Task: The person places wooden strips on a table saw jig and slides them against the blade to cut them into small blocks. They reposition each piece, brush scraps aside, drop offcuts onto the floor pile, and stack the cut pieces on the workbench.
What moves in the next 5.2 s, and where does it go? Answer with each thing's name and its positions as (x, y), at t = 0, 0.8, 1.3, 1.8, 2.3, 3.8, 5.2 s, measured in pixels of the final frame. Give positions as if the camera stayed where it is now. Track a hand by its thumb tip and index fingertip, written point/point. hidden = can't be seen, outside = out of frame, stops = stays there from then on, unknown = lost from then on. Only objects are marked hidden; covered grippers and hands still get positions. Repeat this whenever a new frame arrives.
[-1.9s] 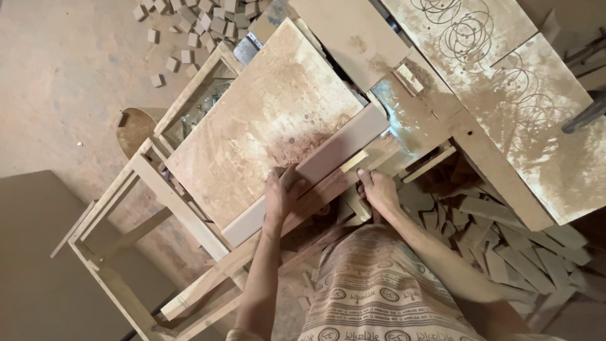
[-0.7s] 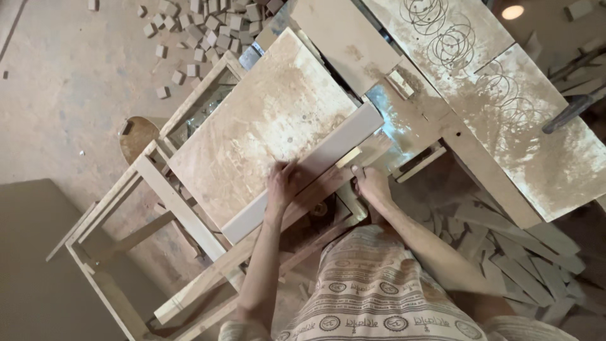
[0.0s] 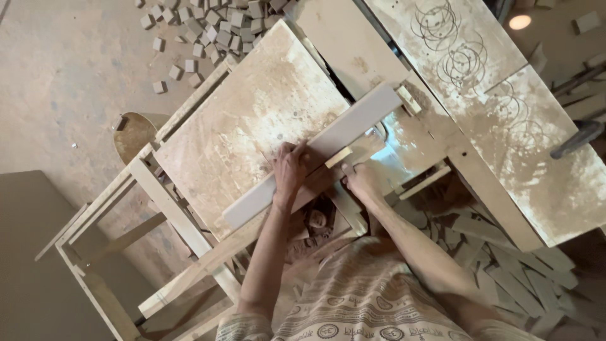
sliding wooden saw jig: (254, 128) (261, 130) (259, 129) (223, 86) (260, 126) (260, 125) (257, 122)
pale grey wooden strip: (312, 154) (305, 165) (325, 148) (273, 104) (312, 155) (324, 142) (333, 132)
left hand: (306, 154)/(306, 139) (297, 167)/(298, 152) (319, 149)/(318, 131) (281, 87)/(269, 75) (301, 162)/(298, 146) (306, 160)/(302, 139) (313, 150)/(309, 129)
right hand: (344, 164)/(347, 181) (351, 165)/(355, 182) (346, 163)/(356, 179) (303, 102)/(315, 115) (350, 161)/(354, 178) (350, 159)/(355, 173) (346, 155)/(355, 169)

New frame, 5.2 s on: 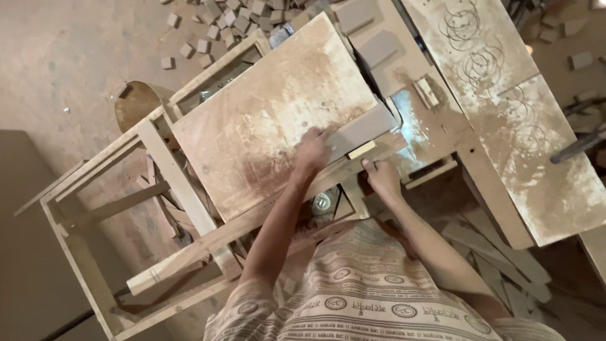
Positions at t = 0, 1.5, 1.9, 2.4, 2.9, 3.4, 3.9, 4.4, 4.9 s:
sliding wooden saw jig: (276, 116) (273, 111) (277, 121) (267, 109) (257, 94) (269, 124) (275, 135) stops
pale grey wooden strip: (352, 134) (353, 127) (390, 118) (381, 104) (354, 91) (385, 122) (433, 61) outside (423, 115)
small wooden block: hidden hidden hidden hidden (382, 52) (382, 52) (382, 52) outside hidden
left hand: (330, 149)/(329, 128) (337, 137)/(334, 122) (376, 133)/(367, 117) (367, 117)/(358, 104) (357, 95)/(350, 81) (381, 132)/(375, 114) (355, 137)/(345, 126) (331, 156)/(327, 154) (348, 171)/(343, 173)
right hand: (362, 159)/(367, 173) (359, 151)/(366, 161) (366, 165)/(369, 183) (356, 149)/(360, 167) (344, 124)/(348, 140) (412, 134)/(426, 112) (455, 51)/(458, 49) outside (428, 114)/(440, 102)

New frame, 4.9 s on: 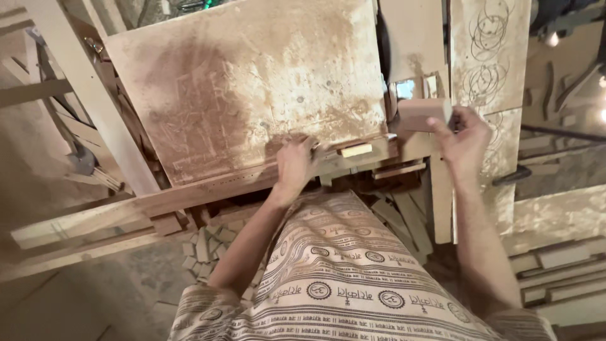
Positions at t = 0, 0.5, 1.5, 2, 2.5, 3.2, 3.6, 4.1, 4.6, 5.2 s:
sliding wooden saw jig: (251, 85) (251, 85) (251, 85) (251, 85) (256, 78) (250, 40) (245, 9) (260, 74) (260, 84) (260, 84)
pale grey wooden strip: (423, 115) (385, 115) (380, 120) (377, 121) (378, 116) (376, 76) (366, 48) (379, 112) (444, 77) outside
tiny wooden offcut: hidden hidden hidden hidden hidden hidden (400, 38) (400, 38) (400, 38) outside
left hand: (325, 145)/(318, 144) (382, 130)/(381, 111) (346, 124)/(354, 105) (369, 133)/(372, 110) (362, 166)/(374, 120) (352, 128)/(370, 82) (355, 97)/(367, 50) (367, 160)/(379, 116) (353, 153)/(339, 117) (352, 149)/(341, 120)
right hand: (430, 116)/(445, 107) (390, 149)/(395, 127) (397, 126)/(401, 118) (391, 127)/(400, 121) (391, 122)/(401, 116) (419, 131)/(427, 120) (426, 159)/(433, 151) (386, 122)/(396, 111) (447, 87)/(467, 72) outside

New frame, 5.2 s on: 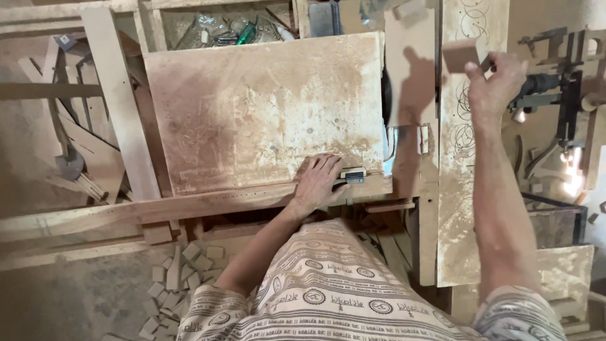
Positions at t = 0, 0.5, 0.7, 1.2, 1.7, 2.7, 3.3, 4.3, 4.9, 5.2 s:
pale grey wooden strip: (464, 55) (458, 70) (416, 66) hidden hidden hidden hidden hidden hidden hidden
left hand: (348, 186)/(340, 159) (352, 182)/(350, 162) (346, 185)/(346, 167) (351, 190)/(353, 169) (386, 176)/(385, 165) (252, 200)/(250, 185) (246, 173)/(243, 159) (354, 301)/(368, 295) (436, 276)/(447, 270) (470, 278)/(487, 269)
right hand: (466, 69)/(480, 65) (465, 79)/(477, 71) (431, 66)/(446, 59) (460, 194)/(462, 193) (374, 297)/(376, 294) (304, 302)/(301, 301) outside (283, 328)/(275, 323) (277, 326)/(273, 322) (274, 323)/(269, 318)

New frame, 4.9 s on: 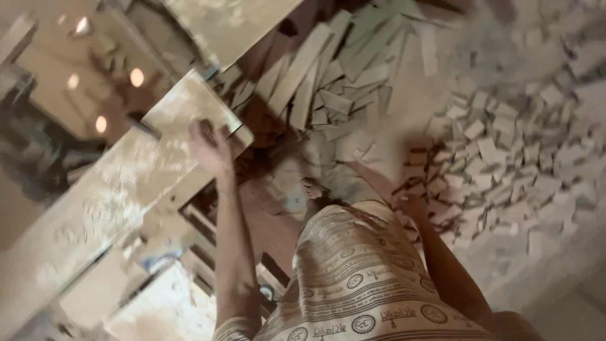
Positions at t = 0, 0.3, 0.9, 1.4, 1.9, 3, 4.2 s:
left hand: (219, 124)/(204, 119) (190, 92)/(164, 90) (183, 74)/(157, 79) (188, 64)/(178, 68) (200, 69)/(184, 73) (207, 67)/(191, 71) (211, 71)/(196, 77)
right hand: (393, 195)/(394, 195) (390, 202)/(390, 204) (371, 205)/(372, 204) (375, 149)/(379, 147) outside outside outside

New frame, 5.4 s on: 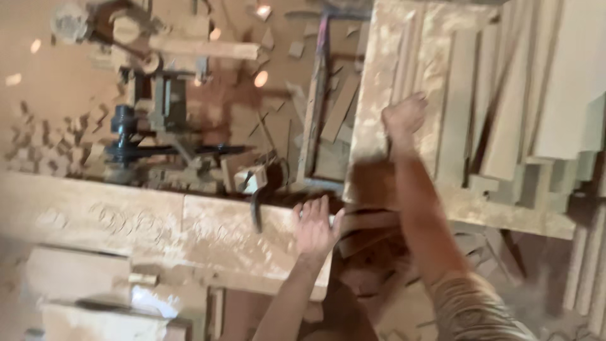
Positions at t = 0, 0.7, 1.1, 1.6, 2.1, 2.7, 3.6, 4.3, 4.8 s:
bundle of long wooden strips: (407, 76) (316, 196) (216, 221) (233, 222) (246, 223) (243, 235) (240, 231) (236, 238) (236, 243)
short tapered wooden piece: hidden (323, 214) (246, 218) (273, 218) (298, 217) (297, 229) stops
long tan wooden strip: (458, 106) (458, 106) (458, 106) (458, 106) (458, 106) (456, 101) (291, 204) (263, 236) (263, 236)
narrow tan wooden strip: hidden hidden hidden hidden hidden (480, 102) (480, 102) (480, 102) (490, 90)
left hand: (341, 211)/(324, 196) (292, 208)/(288, 188) (249, 232)/(220, 222) (254, 237)/(247, 226) (279, 228)/(234, 230) (270, 233)/(219, 237) (266, 223)/(216, 226) (268, 231)/(215, 234) (267, 232)/(214, 236)
right hand: (393, 107)/(420, 92) (332, 250)/(345, 217) (268, 232)/(261, 215) (277, 249)/(279, 220) (310, 238)/(318, 215) (423, 158)/(466, 160) (327, 281)/(340, 251) (400, 209)/(415, 196) (444, 156)/(484, 143)

